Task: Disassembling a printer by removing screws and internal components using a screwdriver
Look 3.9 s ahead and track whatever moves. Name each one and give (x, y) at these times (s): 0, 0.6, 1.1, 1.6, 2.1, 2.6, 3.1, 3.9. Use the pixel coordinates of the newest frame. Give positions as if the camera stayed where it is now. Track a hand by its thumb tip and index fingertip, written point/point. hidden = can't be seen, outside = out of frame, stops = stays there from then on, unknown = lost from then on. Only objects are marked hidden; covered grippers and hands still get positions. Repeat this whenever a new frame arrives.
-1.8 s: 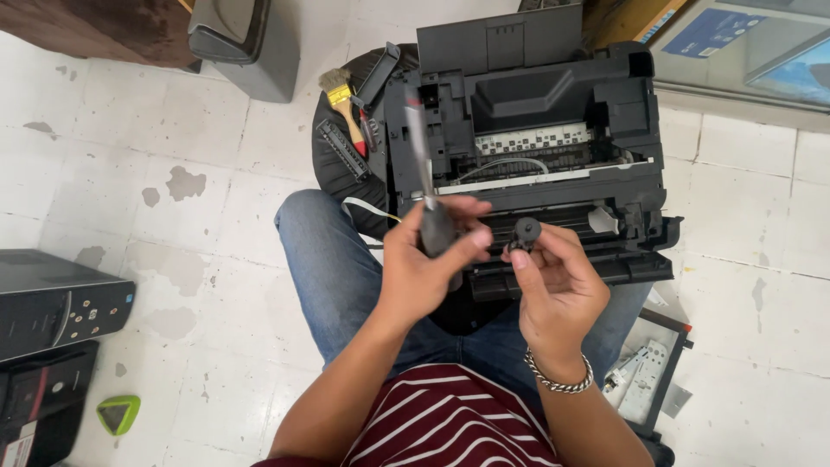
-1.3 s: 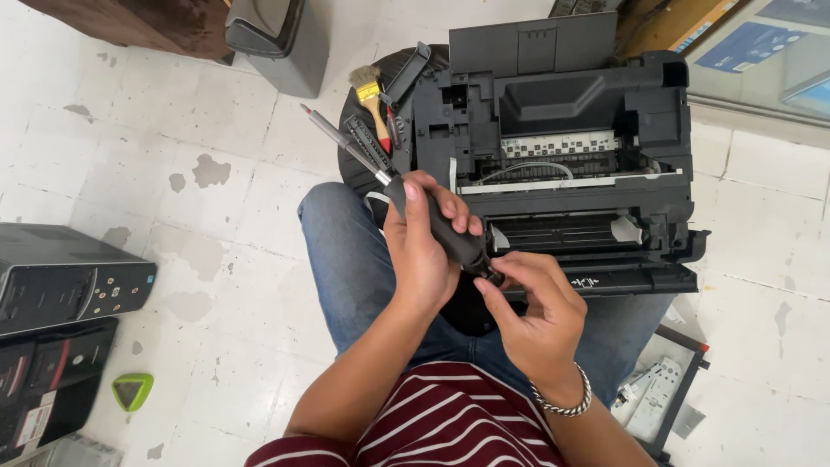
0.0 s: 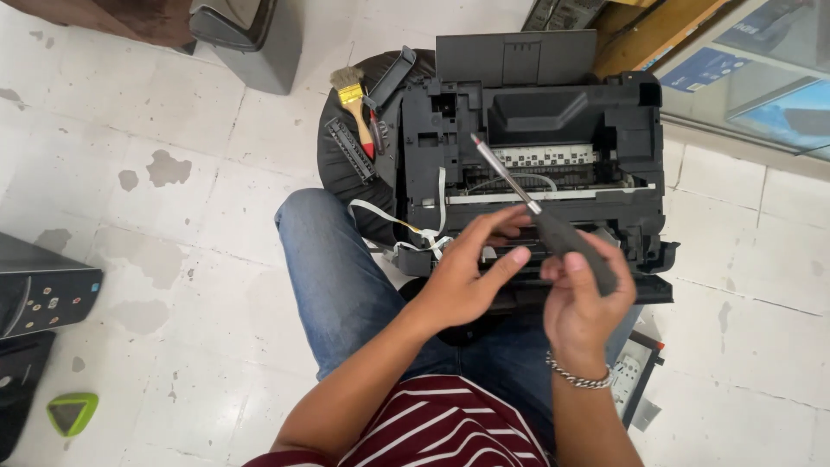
black-handled screwdriver: (551, 227) (490, 64) (452, 63) (456, 58) (459, 52) (441, 53) (447, 44) (439, 51)
left hand: (523, 251)/(518, 208) (457, 67)/(469, 50) (430, 60)/(440, 36) (431, 66)/(439, 43) (435, 69)/(446, 56) (450, 94)/(451, 78) (449, 84)/(455, 56) (454, 94)/(454, 72)
right hand: (573, 251)/(580, 236) (491, 62)/(505, 49) (436, 66)/(453, 49) (445, 56)/(456, 45) (447, 56)/(457, 43) (436, 54)/(461, 22) (451, 46)/(465, 11) (444, 31)/(468, 29)

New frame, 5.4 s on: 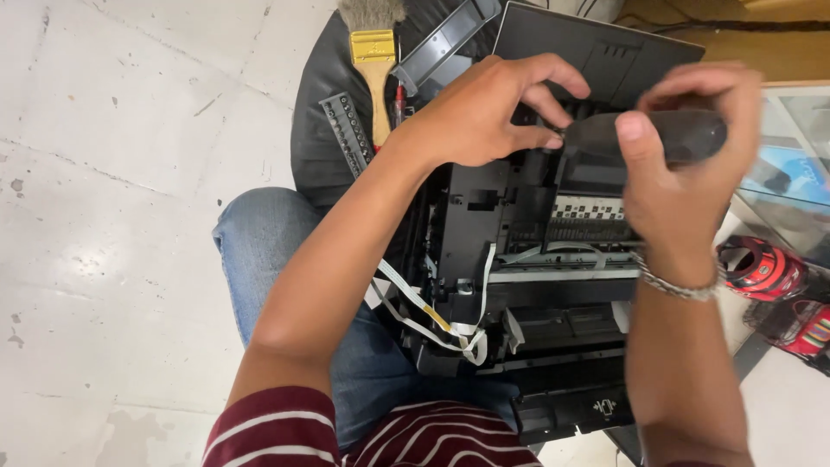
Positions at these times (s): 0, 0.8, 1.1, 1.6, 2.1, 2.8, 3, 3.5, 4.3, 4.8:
black-handled screwdriver: (610, 137) (601, 137) (601, 137) (586, 153) (585, 147) (565, 152) (617, 178) (631, 398) outside outside
red-banded screwdriver bit: hidden hidden hidden hidden hidden hidden hidden (574, 302) outside hidden
left hand: (556, 147)/(581, 94) (552, 150)/(570, 103) (544, 147)/(568, 104) (501, 82)/(547, 61) (503, 79)/(548, 58) (512, 78)/(553, 58) (524, 76)/(561, 59) (572, 380)/(595, 347) outside (596, 465)/(592, 443)
right hand: (631, 115)/(663, 103) (613, 148)/(616, 118) (601, 158)/(593, 113) (600, 185)/(576, 161) (582, 156)/(656, 159) (593, 153)/(616, 161) (611, 205)/(650, 174) (624, 419)/(650, 388) outside outside

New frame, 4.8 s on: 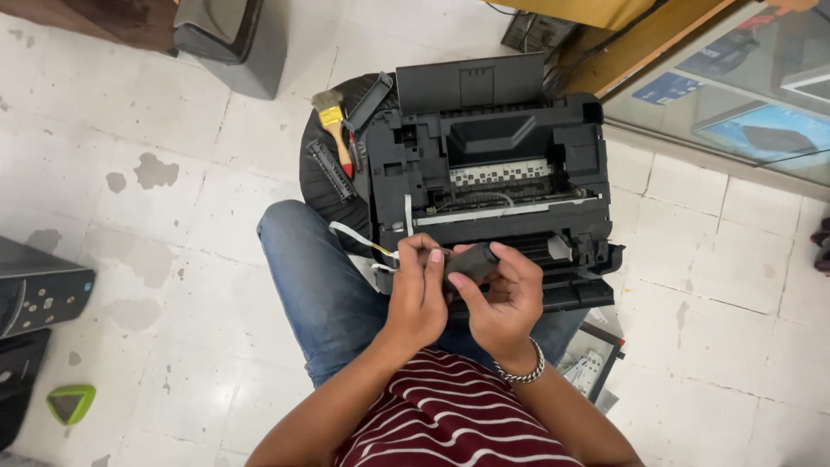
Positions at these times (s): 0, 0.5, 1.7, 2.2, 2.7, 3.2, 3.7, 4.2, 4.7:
black-handled screwdriver: (467, 265) (463, 272) (439, 312) (453, 319) (463, 315) (461, 314) (457, 334) stops
black bit-holder cap of the screwdriver: hidden (498, 270) (484, 267) (480, 271) (477, 279) (464, 280) stops
red-banded screwdriver bit: hidden hidden (431, 270) (448, 278) hidden hidden hidden hidden hidden
left hand: (434, 256)/(440, 253) (432, 244)/(431, 237) (424, 268)/(428, 263) (440, 280)/(443, 269) (457, 295)/(445, 285) (449, 286)/(434, 273) (454, 305)/(444, 258) (440, 285)/(446, 251) (448, 283)/(456, 247)
right hand: (455, 274)/(497, 242) (456, 279)/(504, 243) (491, 290)/(507, 264) (490, 287)/(512, 267) (481, 293)/(506, 272) (469, 299)/(491, 286) (475, 300)/(497, 279) (476, 301)/(498, 284) (484, 302)/(507, 279)

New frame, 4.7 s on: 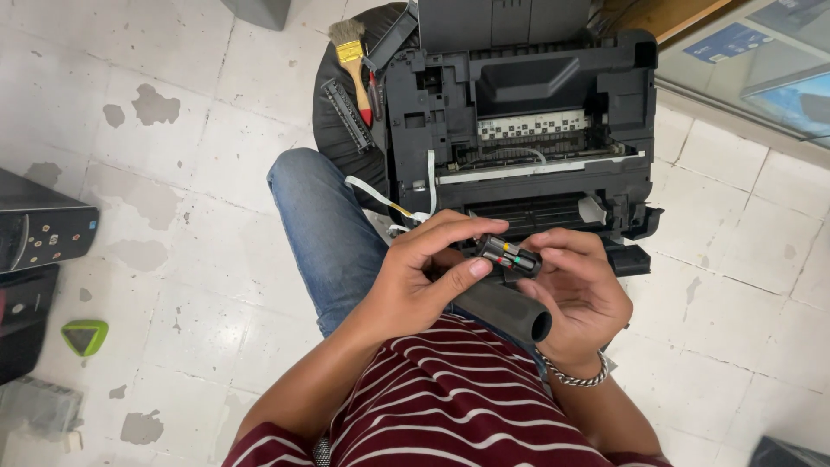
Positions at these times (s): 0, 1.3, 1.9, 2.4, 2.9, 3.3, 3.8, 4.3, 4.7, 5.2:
black-handled screwdriver: (495, 306) (498, 317) (493, 316) (499, 306) (489, 292) (464, 268) (423, 214) (415, 217) (406, 219) (401, 227)
black bit-holder cap of the screwdriver: (510, 254) (508, 266) (507, 259) (502, 251) (488, 238) (466, 214) (427, 155) (422, 154) (421, 162) (422, 175)
silver screwdriver bit: hidden hidden hidden hidden (517, 264) (551, 253) (427, 262) hidden hidden hidden
left hand: (488, 256)/(502, 217) (491, 266)/(503, 238) (493, 266)/(504, 222) (492, 266)/(503, 230) (478, 252)/(485, 213) (447, 224)/(454, 190) (403, 175)/(411, 133) (412, 183)/(405, 130) (425, 200)/(405, 136) (412, 200)/(404, 145)
right hand: (520, 276)/(549, 253) (513, 282)/(546, 252) (501, 277)/(544, 277) (497, 267)/(513, 260) (513, 257)/(527, 258) (542, 257)/(566, 243) (431, 262)/(428, 251) (437, 264)/(432, 251) (444, 271)/(441, 260) (444, 275)/(454, 244)

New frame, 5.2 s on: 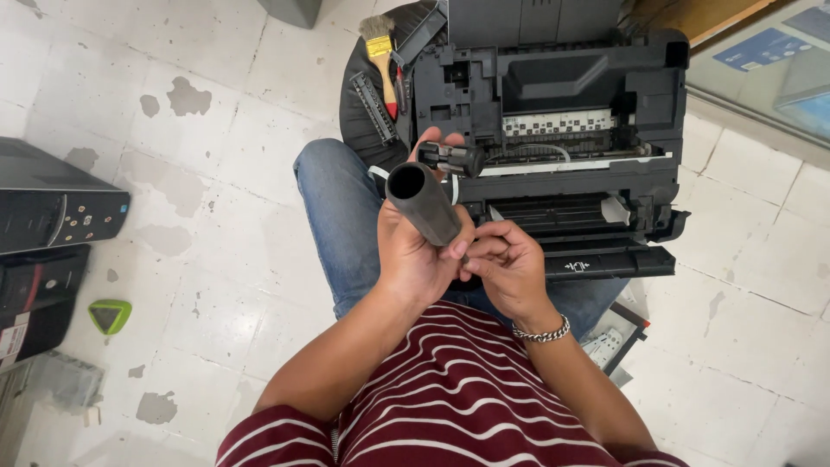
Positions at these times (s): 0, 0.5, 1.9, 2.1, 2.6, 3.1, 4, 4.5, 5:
black-handled screwdriver: (427, 209) (479, 226) (482, 239) (480, 234) (502, 226) (549, 82) (472, 35) (473, 32) (475, 26)
black bit-holder cap of the screwdriver: (450, 158) (492, 188) hidden hidden hidden hidden hidden hidden hidden
silver screwdriver bit: hidden hidden (333, 232) (332, 234) (402, 155) (462, 87) hidden hidden hidden
left hand: (439, 181)/(433, 129) (465, 196)/(480, 166) (473, 198)/(471, 168) (468, 193)/(467, 165) (506, 230)/(503, 197) (420, 172)/(412, 149) (422, 183)/(411, 160) (422, 181)/(410, 160) (433, 102)/(406, 66)
right hand: (464, 264)/(475, 234) (505, 225)/(528, 187) (535, 264)/(564, 239) (519, 261)/(556, 228) (536, 230)/(568, 193) (585, 85)/(632, 49) (474, 41)/outside (481, 38)/outside (487, 32)/outside

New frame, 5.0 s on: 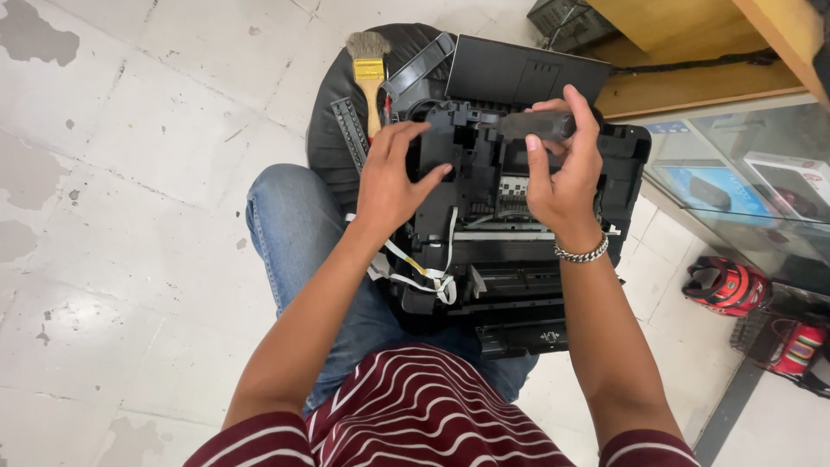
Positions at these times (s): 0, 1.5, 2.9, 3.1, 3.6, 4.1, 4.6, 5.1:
black-handled screwdriver: (529, 126) (508, 118) (513, 125) (519, 130) (513, 120) (518, 118) (519, 129) (524, 126)
left hand: (445, 168)/(425, 128) (440, 165)/(423, 127) (506, 145)/(537, 108) (503, 146)/(516, 124) (509, 143)/(515, 104) (493, 134)/(492, 105) (482, 134)/(494, 111) (489, 139)/(497, 112)
right hand: (538, 135)/(573, 88) (526, 94)/(523, 99) (517, 112)/(547, 111) (518, 135)/(530, 117) (525, 129)/(531, 106) (500, 129)/(545, 114) (538, 146)/(526, 114) (517, 130)/(530, 109)

